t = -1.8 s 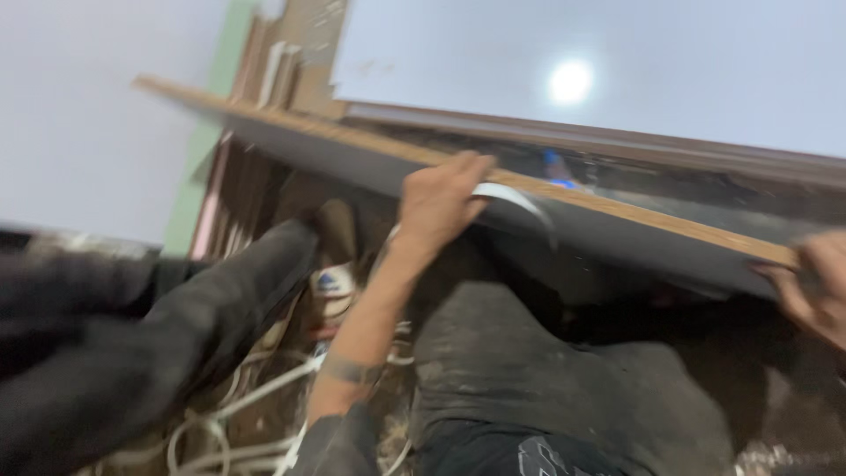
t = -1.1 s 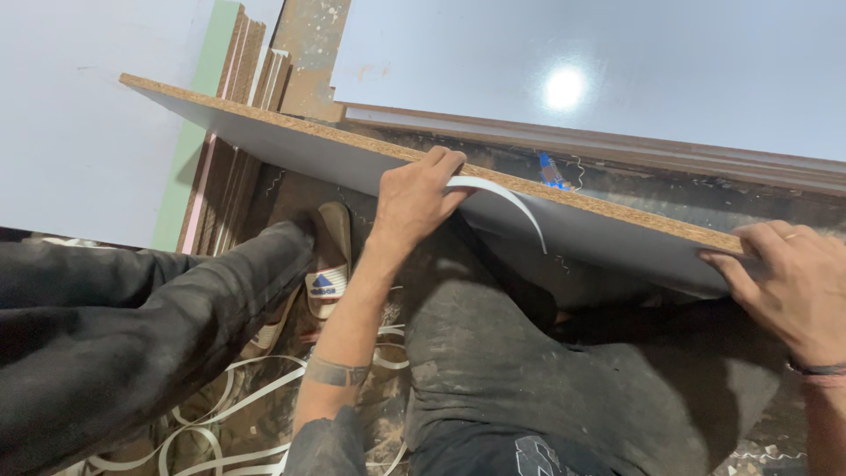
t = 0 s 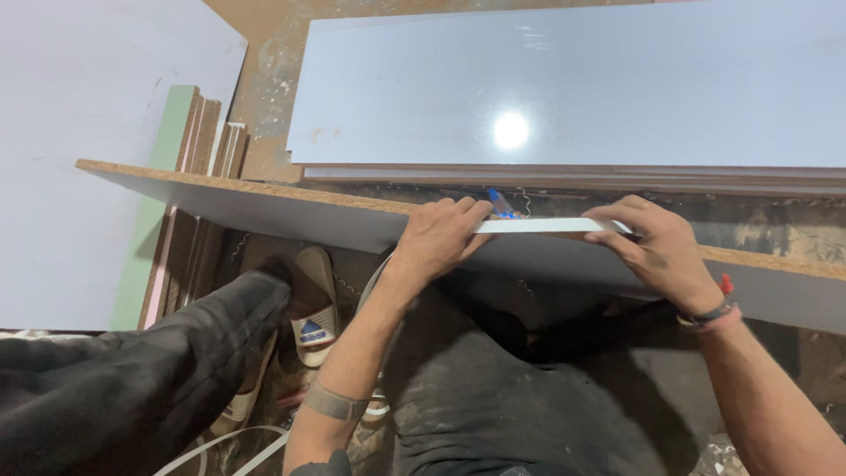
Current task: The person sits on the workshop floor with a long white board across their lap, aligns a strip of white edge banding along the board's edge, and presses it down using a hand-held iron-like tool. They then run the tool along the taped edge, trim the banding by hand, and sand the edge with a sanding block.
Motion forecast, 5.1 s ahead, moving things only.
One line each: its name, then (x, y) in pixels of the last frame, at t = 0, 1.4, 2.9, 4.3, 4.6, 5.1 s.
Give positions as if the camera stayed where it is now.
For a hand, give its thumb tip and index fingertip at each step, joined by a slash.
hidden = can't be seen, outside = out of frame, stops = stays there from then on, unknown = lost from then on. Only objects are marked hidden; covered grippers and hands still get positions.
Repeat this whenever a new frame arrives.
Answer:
long laminated particleboard panel: (529, 254) (521, 260) (500, 258) (508, 264) (511, 264) (503, 251)
white edge banding strip: (496, 226) (399, 208) (512, 215) (506, 226) (498, 227) (494, 227)
left hand: (496, 235)/(481, 215) (257, 187)/(244, 162) (513, 228)/(498, 213) (513, 235)/(492, 224) (504, 240)/(489, 225) (497, 238)/(483, 222)

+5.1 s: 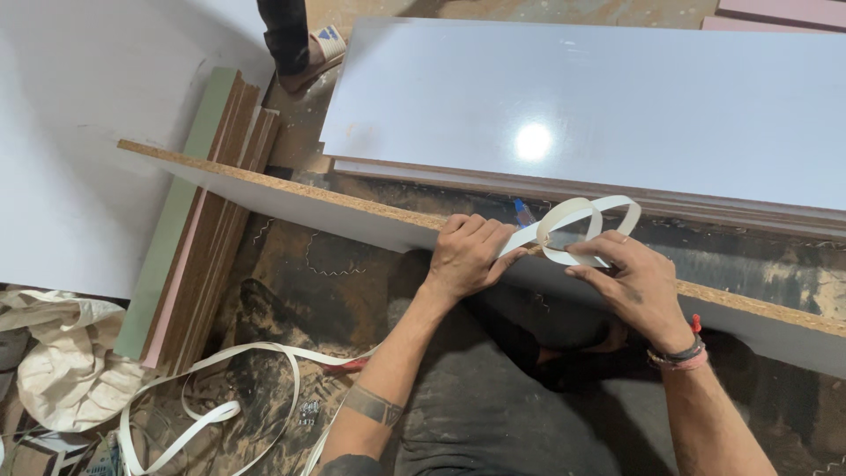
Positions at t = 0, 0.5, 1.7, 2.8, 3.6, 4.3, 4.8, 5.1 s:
long laminated particleboard panel: (529, 262) (533, 267) (556, 271) (541, 262) (536, 272) (531, 273) (534, 274) (526, 277)
white edge banding strip: (522, 237) (446, 243) (301, 178) (336, 205) stops
left hand: (524, 248)/(510, 230) (337, 151)/(324, 143) (549, 270)/(539, 251) (559, 261)/(559, 241) (565, 263)/(563, 244) (567, 264)/(564, 245) (530, 268)/(528, 231) (533, 266)/(523, 230)
right hand: (569, 270)/(574, 247) (567, 270)/(570, 248) (562, 269)/(572, 249) (572, 264)/(585, 244) (574, 265)/(585, 245) (573, 266)/(586, 245) (601, 290)/(618, 250) (706, 315)/(736, 302)

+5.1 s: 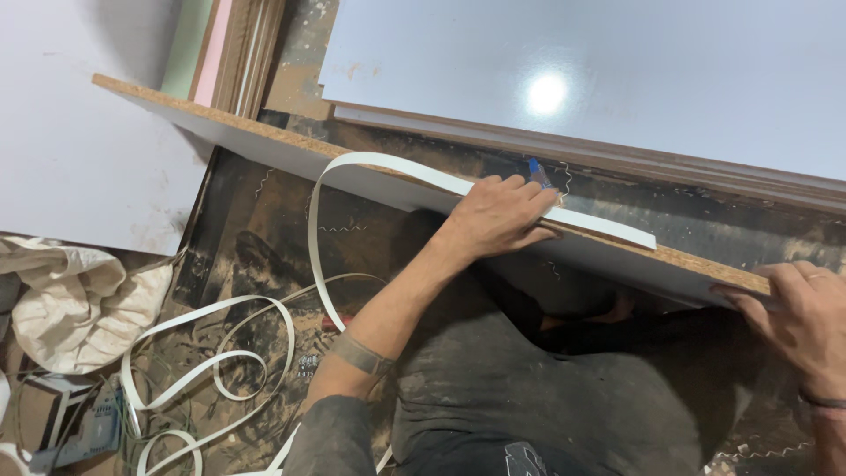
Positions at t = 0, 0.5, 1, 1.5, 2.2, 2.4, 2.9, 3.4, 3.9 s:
long laminated particleboard panel: (542, 247) (518, 243) (524, 241) (539, 247) (549, 247) (551, 247) (569, 237) (614, 241) (660, 255)
white edge banding strip: (333, 163) (295, 153) (297, 151) (319, 154) (328, 151) (326, 151) (338, 146) (364, 144) (486, 179)
left hand: (555, 238)/(547, 198) (492, 205)/(463, 179) (496, 202)/(464, 179) (565, 223)/(546, 199) (569, 223)/(549, 200) (569, 224)/(552, 200) (563, 221)/(553, 197) (541, 216)/(536, 191) (636, 248)/(638, 221)
right hand: (729, 294)/(765, 283) (634, 262)/(689, 266) (626, 254)/(674, 255) (606, 243)/(623, 196) (614, 231)/(609, 203) (611, 234)/(608, 204) (659, 257)/(669, 232) (713, 276)/(743, 270) (696, 266)/(713, 242)

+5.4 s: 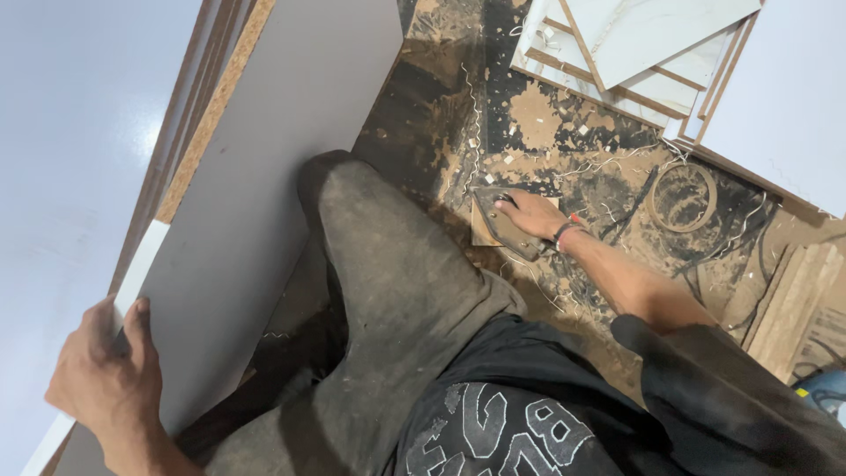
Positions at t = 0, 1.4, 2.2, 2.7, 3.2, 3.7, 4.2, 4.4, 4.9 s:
long laminated particleboard panel: (218, 245) (212, 246) (209, 268) (214, 265) (217, 253) (208, 248) (211, 253) (214, 271) (238, 298)
white edge banding strip: (139, 271) (122, 285) (135, 286) (151, 284) (154, 282) (113, 291) (103, 287) (120, 300) (196, 335)
metal iron with black handle: (516, 225) (613, 183) stops
small scorched wooden pad: (486, 230) (507, 219) (524, 156) stops
left hand: (137, 321)/(116, 324) (125, 359)/(123, 347) (135, 337)/(113, 341) (141, 318)/(119, 321) (140, 309)/(123, 317) (113, 331)/(92, 346) (102, 338)/(88, 346) (120, 349)/(104, 361) (192, 364)/(171, 361)
right hand: (500, 204)/(505, 199) (518, 247)/(513, 199) (433, 257)/(423, 244) (392, 330)/(378, 326) (488, 282)/(463, 284) (505, 224)/(488, 206) (559, 189)/(564, 172) (512, 208)/(511, 190) (443, 286)/(432, 282)

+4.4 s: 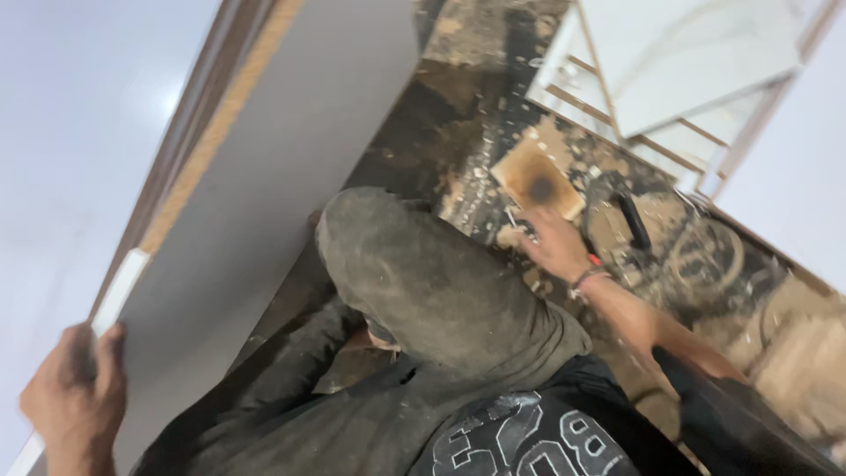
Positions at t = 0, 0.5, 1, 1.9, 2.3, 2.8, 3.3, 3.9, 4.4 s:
long laminated particleboard panel: (211, 271) (230, 305) (238, 316) (225, 296) (222, 326) (216, 331) (253, 278) (218, 306) (261, 259)
white edge banding strip: (116, 294) (185, 340) (183, 343) (155, 327) (166, 365) (178, 364) (102, 466) (150, 309) (198, 290)
metal iron with black handle: (621, 227) (621, 227) (621, 227) (621, 227) (618, 237) (534, 181) (530, 171) stops
left hand: (111, 343)/(95, 352) (178, 369)/(158, 363) (182, 371)/(162, 375) (152, 368)/(131, 376) (163, 396)/(144, 395) (174, 398)/(156, 391) (204, 333)/(178, 331) (294, 131)/(263, 126) (381, 36)/(355, 53)
right hand: (515, 238)/(517, 220) (438, 305)/(428, 298) (455, 287)/(434, 279) (521, 192)/(526, 174) (612, 203)/(624, 204) (529, 159)/(539, 159) (473, 64)/(476, 39) (577, 198)/(599, 173) (551, 142)/(561, 129)

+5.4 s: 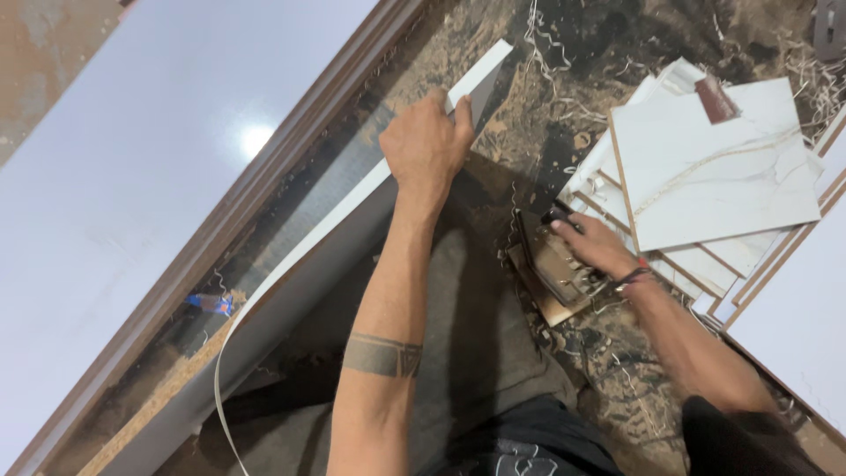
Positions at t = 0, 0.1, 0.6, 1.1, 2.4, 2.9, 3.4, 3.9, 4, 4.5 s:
long laminated particleboard panel: (297, 304) (298, 304) (296, 298) (288, 305) (278, 341) (245, 334) (220, 361) (207, 379) (208, 376) (220, 362)
white edge banding strip: (249, 307) (247, 307) (246, 307) (239, 321) (241, 311) (292, 251) (213, 334) (174, 367) stops
metal iron with black handle: (555, 258) (574, 234) (553, 49) (489, 68) (502, 49) (316, 223) (246, 303) (195, 347) (234, 314) (475, 65)
left hand: (466, 98)/(441, 111) (466, 99)/(443, 112) (465, 98)/(443, 111) (453, 115)/(431, 126) (339, 218)/(324, 211) (297, 266)/(276, 269) (212, 353)/(192, 345) (177, 383)/(158, 374) (175, 384)/(157, 374) (168, 389)/(155, 378)
right hand: (553, 221)/(559, 229) (572, 197)/(571, 204) outside (449, 10)/outside outside (263, 178)/(302, 154) (177, 270)/(208, 239) (140, 321)/(156, 285) (185, 288)/(198, 251) (450, 3)/outside

